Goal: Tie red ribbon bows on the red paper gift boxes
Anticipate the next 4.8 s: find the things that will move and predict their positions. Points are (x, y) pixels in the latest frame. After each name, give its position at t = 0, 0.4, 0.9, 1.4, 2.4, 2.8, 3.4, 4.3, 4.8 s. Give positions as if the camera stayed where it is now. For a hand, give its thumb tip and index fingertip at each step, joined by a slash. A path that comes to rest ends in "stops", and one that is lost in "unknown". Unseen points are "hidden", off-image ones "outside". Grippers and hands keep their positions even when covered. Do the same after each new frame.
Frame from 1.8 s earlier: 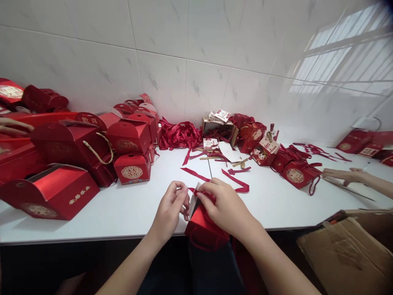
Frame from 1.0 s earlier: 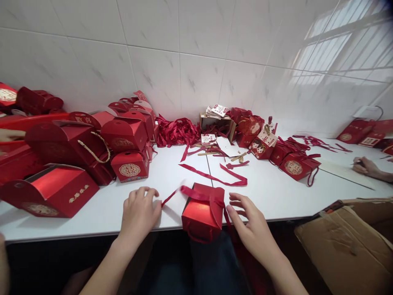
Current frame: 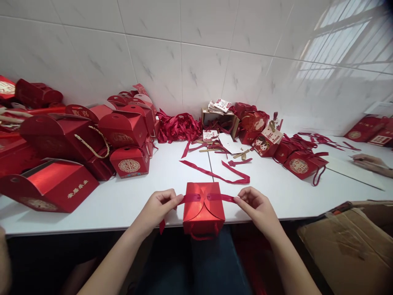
small red paper gift box: (203, 210) (208, 209) (210, 208) (207, 208) (191, 205) (203, 205) (210, 206) (214, 212) (216, 216)
red satin ribbon: (204, 197) (209, 196) (210, 193) (208, 193) (192, 191) (204, 190) (207, 189) (218, 190) (220, 192)
left hand: (185, 195)/(172, 210) (172, 200)/(167, 202) (181, 204)/(183, 193) (172, 191)/(175, 189) (138, 194)/(141, 185) (190, 199)/(189, 186) (165, 182)/(168, 181) (206, 122)/(207, 115) (219, 100)/(225, 100)
right hand: (235, 198)/(239, 199) (244, 203)/(243, 201) (231, 216)/(229, 202) (250, 202)/(250, 200) (245, 195)/(246, 199) (245, 195)/(245, 199) (250, 191)/(250, 195) (255, 129)/(252, 128) (263, 108)/(255, 118)

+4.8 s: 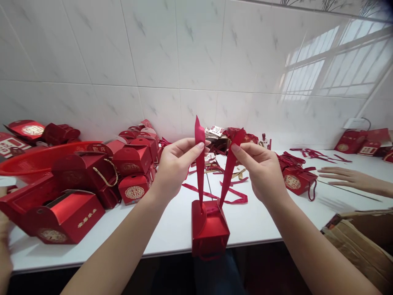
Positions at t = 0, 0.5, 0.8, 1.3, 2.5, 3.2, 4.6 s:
small red paper gift box: (209, 228) (210, 228) (210, 228) (209, 226) (212, 227) (213, 224) (216, 234)
left hand: (205, 144)/(210, 143) (208, 148)/(215, 151) (220, 166)/(218, 176) (206, 167)/(197, 187) (204, 214)/(198, 209) (192, 230)/(190, 235) (206, 216)/(213, 219)
right hand: (233, 148)/(231, 153) (225, 147)/(223, 150) (218, 167)/(211, 164) (224, 179)/(209, 183) (225, 209)/(220, 198) (237, 210)/(242, 222) (218, 222)/(217, 222)

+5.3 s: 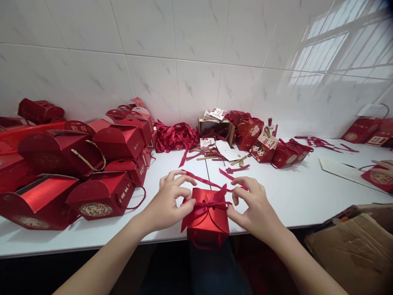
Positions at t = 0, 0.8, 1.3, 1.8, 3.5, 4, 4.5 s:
small red paper gift box: (208, 218) (206, 221) (263, 205) (313, 192) (306, 192) stops
red satin ribbon: (208, 206) (204, 209) (267, 190) (319, 182) (315, 179) stops
small red paper gift box: (101, 196) (101, 196) (95, 196) (126, 205) (195, 203) stops
red satin ribbon: (228, 189) (228, 189) (228, 189) (228, 189) (270, 204) (272, 204) (273, 206)
left hand: (193, 199)/(186, 211) (186, 202)/(179, 210) (123, 196)/(85, 180) (129, 210)/(90, 188) unknown
right hand: (233, 203)/(237, 206) (231, 219)/(231, 201) (265, 212)/(278, 181) (271, 188)/(274, 180) (245, 195)/(246, 198) (243, 196)/(244, 199) unknown

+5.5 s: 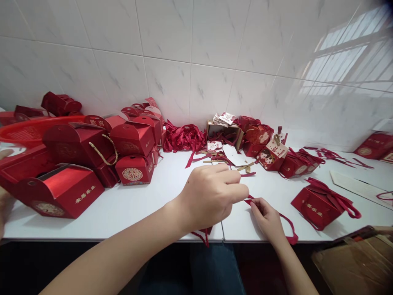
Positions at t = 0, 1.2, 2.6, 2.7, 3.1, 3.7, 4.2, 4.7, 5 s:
small red paper gift box: (204, 228) (204, 228) (209, 199) (209, 200) (210, 201) (203, 202) (203, 209) (204, 213) (206, 213)
red satin ribbon: (285, 218) (286, 218) (221, 188) (219, 187) (256, 192) (262, 185) (196, 184) (195, 189) (190, 187)
left hand: (229, 184)/(229, 205) outside (208, 193)/(214, 192) (208, 194)/(214, 192) (209, 187)/(212, 192) (188, 186)/(187, 182) (185, 186)/(180, 181) (188, 191)/(182, 183) (188, 181)/(188, 190)
right hand: (251, 203)/(251, 207) (254, 204)/(254, 206) (222, 188)/(223, 196) (220, 188)/(222, 196) (217, 185)/(216, 181) (301, 172)/(288, 174) (200, 183)/(199, 192) (198, 186)/(200, 199) (194, 188)/(193, 196)

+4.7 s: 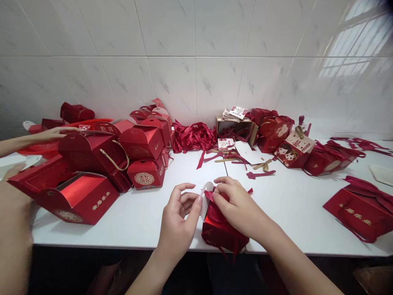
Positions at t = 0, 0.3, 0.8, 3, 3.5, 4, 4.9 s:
small red paper gift box: (223, 225) (225, 225) (228, 221) (234, 231) (230, 237) (232, 238) (232, 227)
red satin ribbon: (210, 195) (204, 193) (222, 207) hidden (219, 198) (214, 202) (215, 197)
left hand: (202, 198)/(195, 189) (201, 186)/(202, 196) (193, 188)/(196, 201) (206, 208)/(197, 199) (206, 211)/(200, 204) (199, 206)/(200, 201) (173, 198)/(171, 204)
right hand: (213, 192)/(216, 206) (209, 194)/(208, 203) (242, 196)/(238, 202) unknown

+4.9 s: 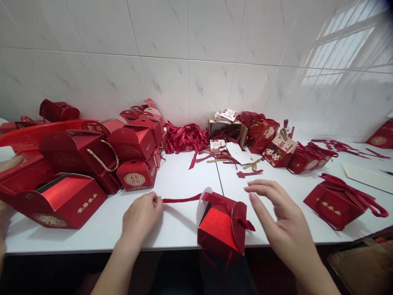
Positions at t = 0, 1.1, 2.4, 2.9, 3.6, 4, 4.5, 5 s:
small red paper gift box: (222, 225) (216, 217) (214, 215) (215, 215) (213, 215) (212, 217) (213, 218) (214, 223)
red satin ribbon: (206, 197) (214, 201) (214, 207) (215, 202) (212, 200) (212, 198) (214, 196) (216, 197)
left hand: (164, 199)/(162, 204) (196, 193)/(183, 205) (198, 202)/(192, 214) (195, 200)/(187, 210) (187, 216)/(192, 223) (166, 190)/(174, 178) (163, 184)/(173, 176) (184, 144)/(185, 138)
right hand: (250, 198)/(245, 195) (240, 203)/(238, 205) (243, 218)/(243, 211) (243, 195)/(259, 208) (236, 219)/(233, 229) (259, 193)/(255, 188) (274, 188)/(272, 185) (269, 153)/(265, 146)

